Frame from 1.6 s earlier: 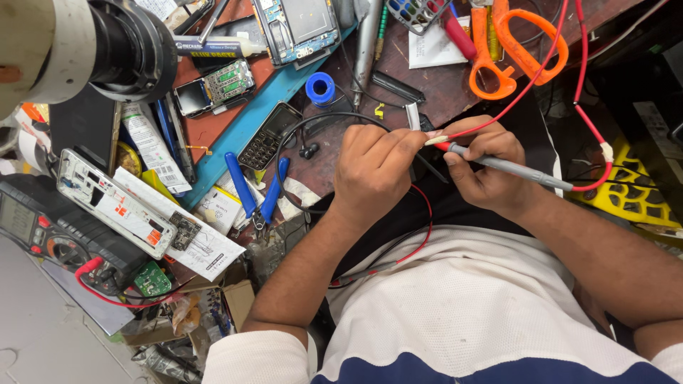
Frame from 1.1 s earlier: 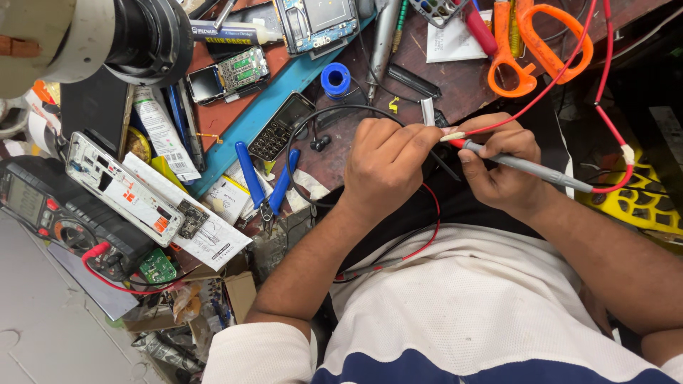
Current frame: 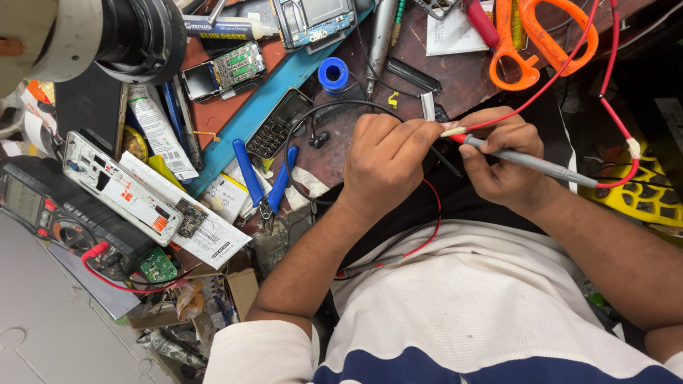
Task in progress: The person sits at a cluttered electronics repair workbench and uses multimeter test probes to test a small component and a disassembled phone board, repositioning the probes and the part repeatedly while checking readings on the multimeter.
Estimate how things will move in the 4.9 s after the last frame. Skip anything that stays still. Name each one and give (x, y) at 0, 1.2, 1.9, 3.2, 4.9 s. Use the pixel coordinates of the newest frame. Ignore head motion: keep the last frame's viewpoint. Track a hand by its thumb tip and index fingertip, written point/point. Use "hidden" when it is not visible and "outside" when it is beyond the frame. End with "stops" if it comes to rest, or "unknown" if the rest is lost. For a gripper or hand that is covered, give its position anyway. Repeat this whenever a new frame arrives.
grey test probe with red tip: (527, 161) (525, 161) (524, 161) (518, 157) outside
red test lead with taped end: (455, 132) (455, 132) (453, 132) (450, 129) (468, 117)
right hand: (459, 147)/(490, 140) (459, 148)/(492, 141) (457, 150)/(489, 140) (455, 144)/(485, 138) outside

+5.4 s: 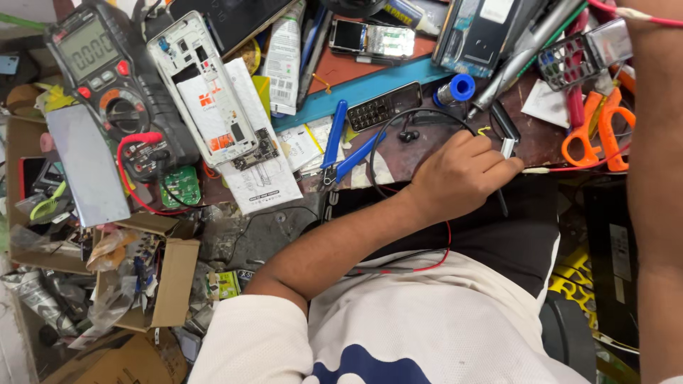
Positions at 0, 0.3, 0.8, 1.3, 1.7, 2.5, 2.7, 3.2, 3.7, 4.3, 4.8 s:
grey test probe with red tip: (615, 33) (598, 33) (564, 32) (442, 125) (428, 130) (429, 170) (440, 165) (526, 133) (665, 249) (551, 226) (547, 227)
red test lead with taped end: (537, 171) (538, 172) (540, 171) hidden hidden (547, 169) (545, 170) (538, 172) (530, 175) (510, 170) (508, 169)
black neckband earphones: (416, 110) (417, 110) (416, 109) (398, 116) (389, 125) (394, 120) (396, 119) (418, 111) (429, 114) (440, 117) (446, 118)
left hand: (504, 175)/(515, 165) (504, 174)/(516, 163) (503, 173)/(519, 163) (507, 167)/(519, 157) (510, 173)/(513, 157) (497, 152)/(502, 129) (502, 177)/(510, 146) (496, 179)/(508, 175) (494, 172)/(513, 167) (494, 170)/(505, 167) (499, 171)/(506, 167)

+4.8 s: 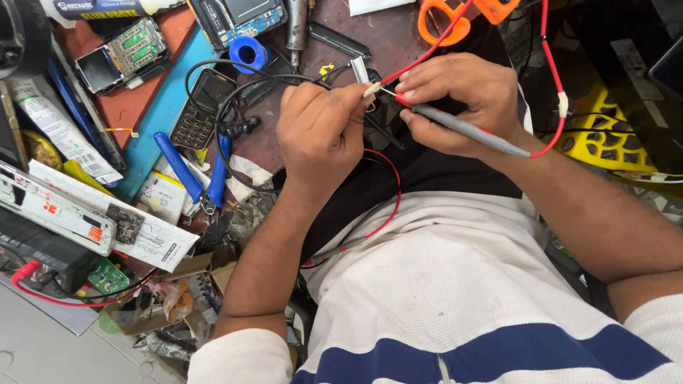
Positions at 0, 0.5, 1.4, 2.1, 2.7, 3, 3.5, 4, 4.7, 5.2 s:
grey test probe with red tip: (461, 126) (453, 132) (448, 133) (448, 134) (436, 135) (458, 123) (467, 119) (454, 123) stops
black neckband earphones: (261, 80) (261, 79) (258, 79) (260, 80) (271, 73) (266, 73) (261, 78) (265, 79) (275, 78) (265, 73)
left hand: (368, 96)/(366, 91) (365, 95)/(367, 87) (362, 96)/(363, 89) (354, 105)/(369, 92) stops
right hand: (406, 112)/(412, 97) (396, 119)/(401, 104) (392, 117)/(397, 105) (392, 116)/(393, 102) (392, 115)/(393, 99) (402, 106)/(409, 94) (399, 105)/(417, 97) (390, 113)/(403, 104) stops

